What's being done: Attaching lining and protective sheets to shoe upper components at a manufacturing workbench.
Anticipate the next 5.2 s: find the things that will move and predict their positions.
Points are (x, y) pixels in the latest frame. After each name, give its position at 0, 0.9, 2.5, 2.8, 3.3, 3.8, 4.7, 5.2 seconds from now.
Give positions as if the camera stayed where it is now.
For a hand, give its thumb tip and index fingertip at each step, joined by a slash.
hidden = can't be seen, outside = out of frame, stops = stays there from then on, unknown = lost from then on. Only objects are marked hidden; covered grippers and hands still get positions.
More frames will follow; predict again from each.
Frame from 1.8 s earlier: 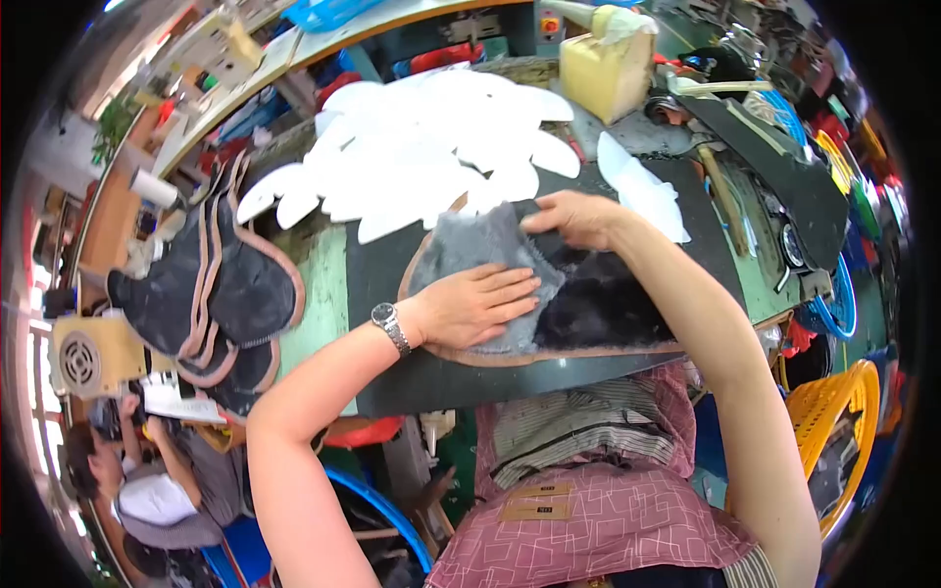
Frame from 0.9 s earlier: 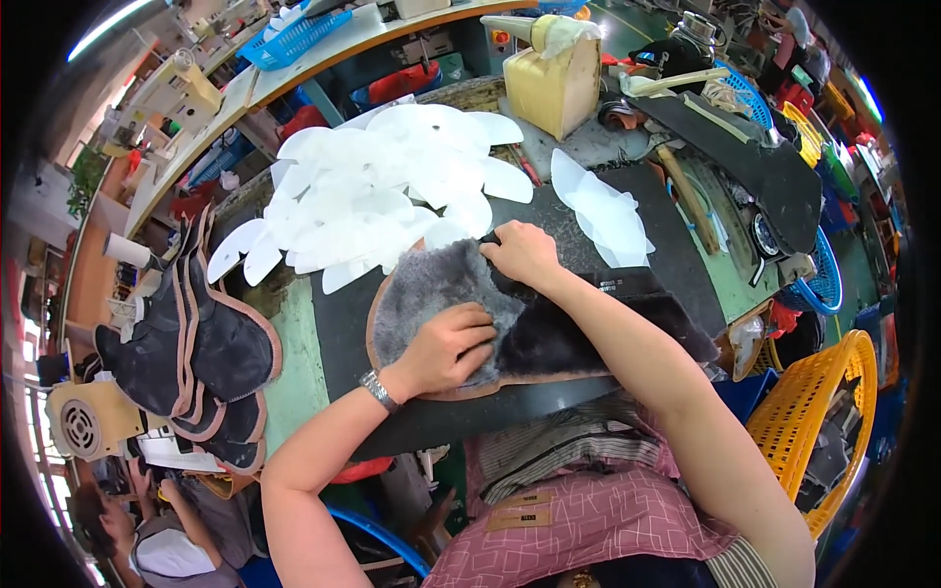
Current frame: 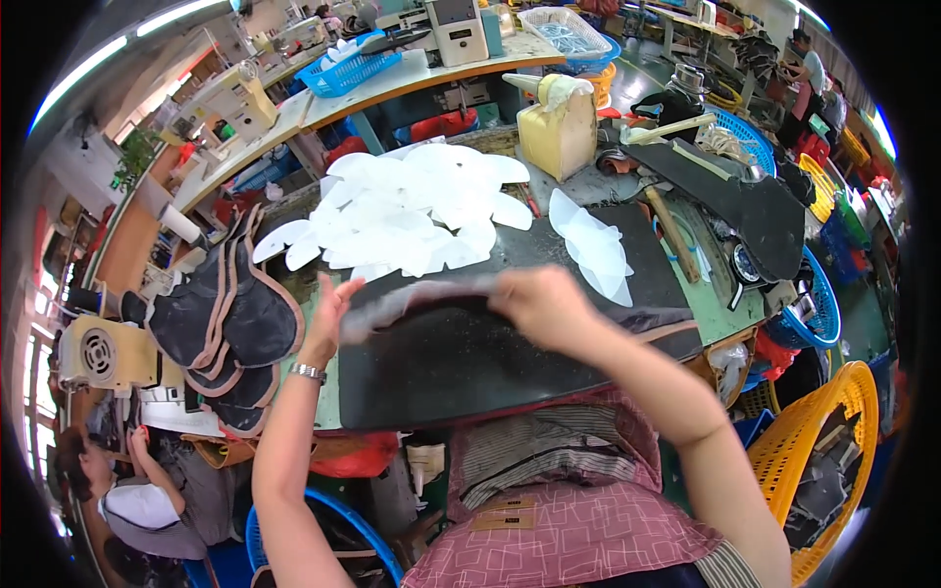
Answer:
black boot upper with fur lining: (485, 297) (520, 254) (541, 333) (535, 334) (529, 335) (536, 338) (523, 327) (529, 324)
left hand: (327, 277)/(363, 283) (435, 251)/(481, 271) (525, 325)/(514, 323) (519, 334)/(505, 335) (523, 286)/(501, 291) (517, 285)/(511, 281) (518, 420)/(520, 354) (486, 399)/(515, 389)
right hand: (497, 304)/(501, 302) (588, 226)/(578, 209) (547, 395)/(531, 374) (539, 384)/(535, 365) (509, 371)/(516, 349) (508, 396)/(515, 372) (556, 369)/(527, 335) (536, 401)/(519, 366)

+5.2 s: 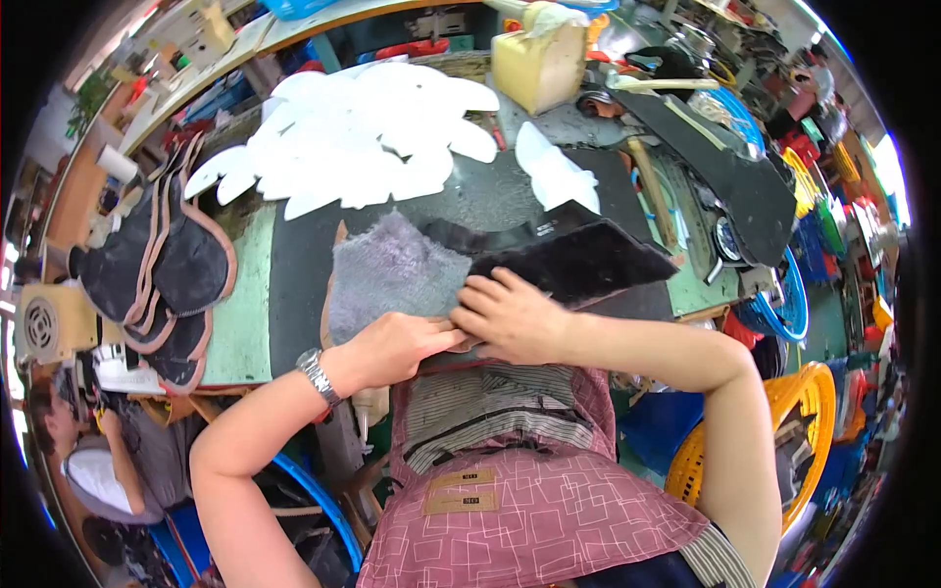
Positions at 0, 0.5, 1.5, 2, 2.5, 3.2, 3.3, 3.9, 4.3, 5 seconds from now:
black boot upper with fur lining: (478, 268) (492, 266) (490, 250) (498, 302) (533, 303) (503, 292) (500, 291) (520, 289) (510, 291) (488, 276)
left hand: (426, 351)/(459, 341) (462, 336)/(481, 306) (502, 320)/(530, 285) (568, 270)/(567, 258) (562, 265)/(555, 256) (502, 372)/(522, 333) (502, 360)/(527, 333) (503, 358)/(531, 335) (509, 350)/(530, 333) (497, 326)/(505, 308)
right hand: (482, 355)/(464, 314) (511, 321)/(504, 305) (559, 327)/(562, 299) (524, 375)/(500, 356) (523, 352)/(524, 319) (554, 342)/(560, 331) (559, 346)/(566, 334) (616, 336)/(593, 308) (543, 357)/(543, 294) (592, 305)/(567, 297)

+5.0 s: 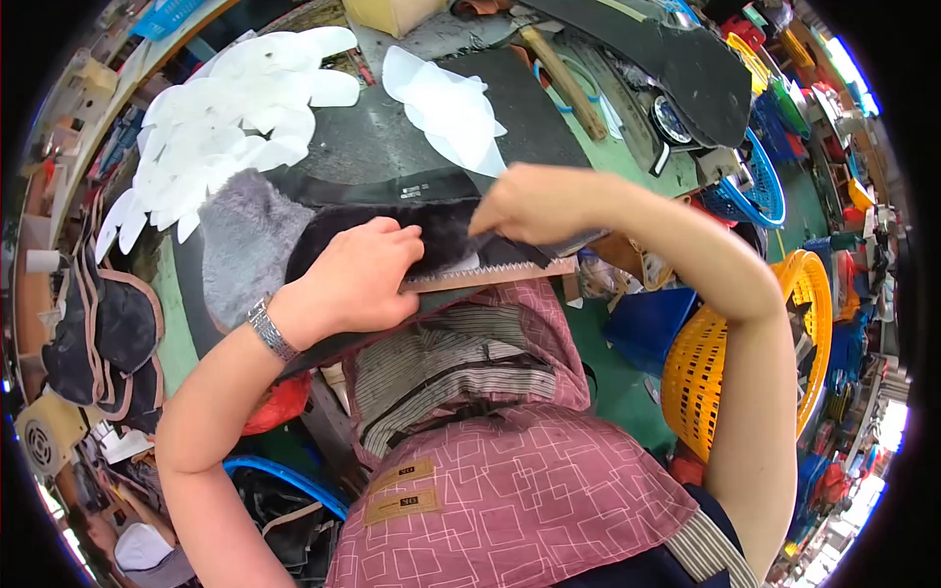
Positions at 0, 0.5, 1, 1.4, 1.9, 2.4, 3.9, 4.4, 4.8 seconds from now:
black boot upper with fur lining: (375, 235) (377, 239) (174, 89) (69, 94) (187, 222) (181, 161) (289, 412) (291, 532) (239, 567)
left hand: (401, 288)/(406, 264) (412, 282)/(432, 238) (179, 269)/(178, 247) (138, 200)/(149, 136) unknown
right hand: (508, 235)/(477, 232) (567, 275)/(553, 240) (308, 206)/(277, 160) (147, 14)/(187, 4) (192, 24)/(202, 56) outside (212, 94)/(207, 75) (280, 310)/(271, 293) (302, 291)/(298, 274)

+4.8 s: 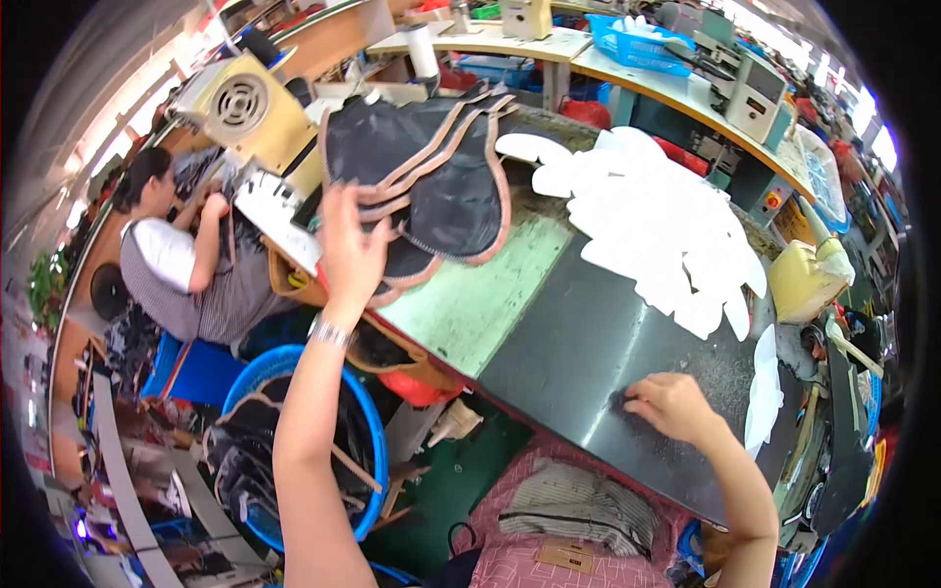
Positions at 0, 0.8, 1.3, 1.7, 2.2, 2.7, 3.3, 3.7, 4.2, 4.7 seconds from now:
black boot upper with tan trim: (379, 144) (638, 198) (692, 427) (684, 431) stops
translucent half-moon toe sheet: hidden (753, 375) (748, 371) (764, 362) (815, 351) (855, 378) (637, 396) (633, 395) (645, 381) (591, 370)
left hand: (382, 223)/(353, 185) (542, 216)/(562, 201) (673, 495)/(696, 461) (741, 448)/(740, 409) (800, 347)/(784, 324) (770, 364)/(790, 324) (626, 354)/(634, 315) (622, 360)/(635, 319) (626, 410)/(641, 399) (671, 444)/(681, 429)
right hand: (629, 408)/(636, 396) (747, 392)/(770, 380) (754, 373)/(766, 363) (776, 360)/(779, 361) (831, 341)/(824, 346) (850, 400)/(844, 396) (649, 419)/(647, 415) (643, 423)/(644, 424) (639, 417)/(647, 416) (737, 358)/(732, 354)

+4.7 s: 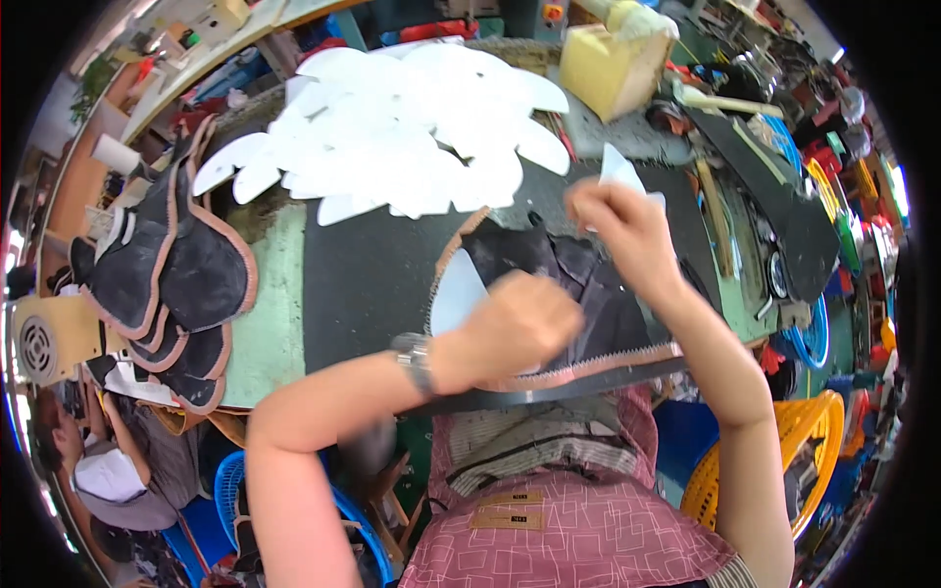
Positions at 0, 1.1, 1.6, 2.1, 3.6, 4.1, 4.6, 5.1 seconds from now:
black boot upper with tan trim: (566, 301) (566, 301) (566, 301) (566, 301) (509, 363) (587, 294) (781, 356) (768, 426)
translucent half-moon toe sheet: (456, 294) (456, 294) (456, 294) (456, 294) (456, 294) (488, 452) hidden hidden
white notched heel sheet: (243, 162) (288, 1) (605, 204) (599, 313) (574, 378) hidden hidden hidden
dark lining piece with pale strip: (776, 198) (776, 198) (776, 198) (776, 198) (776, 198) (776, 198) (776, 198) (795, 227)
left hand: (559, 343)/(559, 323) (231, 47)/(246, 75) (552, 333)/(555, 324) (512, 304)/(531, 302) (571, 400)/(574, 386) (572, 317)/(581, 301) (687, 349)/(678, 347) (778, 196)/(783, 195)
right hand: (576, 209)/(568, 206) (368, 97)/(350, 115) (676, 224)/(653, 222) (632, 299)/(619, 290) (597, 407)/(596, 386) (681, 333)/(667, 253) (835, 334)/(826, 323) (803, 419)/(794, 409)

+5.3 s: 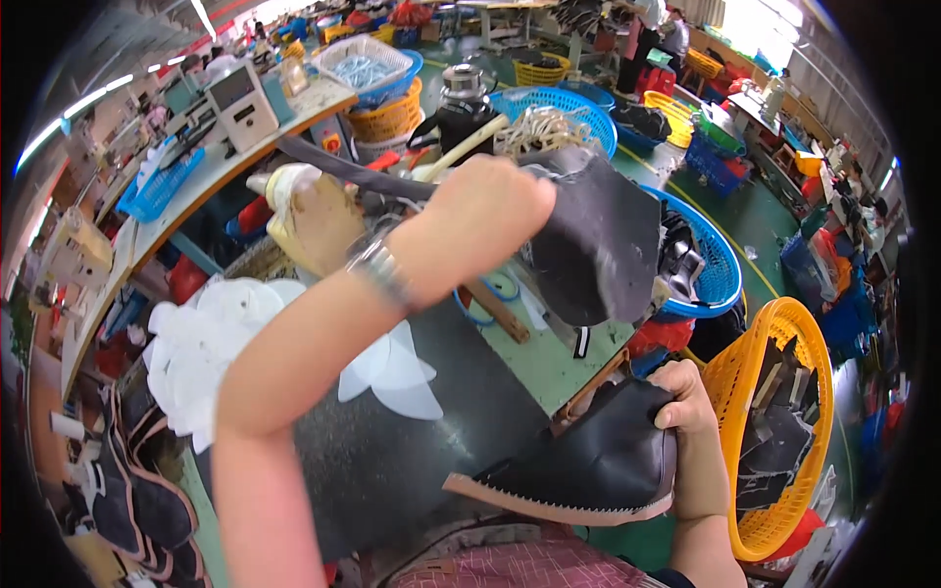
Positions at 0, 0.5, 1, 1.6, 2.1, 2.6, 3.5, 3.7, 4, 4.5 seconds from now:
black boot upper with tan trim: (595, 463) (528, 516) (556, 337) (621, 369) outside outside outside outside outside outside
dark lining piece with pale strip: (566, 220) (455, 404) (413, 449) (376, 487) (347, 494) (282, 554) (311, 563) (307, 563) (321, 551) (315, 523)
dark lining piece: (595, 250) (495, 316) (582, 244) (551, 294) stops
left hand: (505, 216)/(525, 192) (388, 432)/(394, 407) (547, 210)/(549, 201) (394, 536)/(370, 497) (296, 485)/(291, 483) (226, 518)/(306, 546) (317, 578)/(331, 581) (286, 573)/outside outside (317, 576)/(308, 569)
right hand: (650, 425)/(639, 409) (596, 470)/(586, 432) (537, 297)/(562, 256) (708, 281)/(685, 245) outside/(349, 574) (327, 584)/(330, 572) (345, 579)/(347, 559) (354, 576)/(355, 559) (351, 574)/(355, 557) (341, 567)/(338, 535)

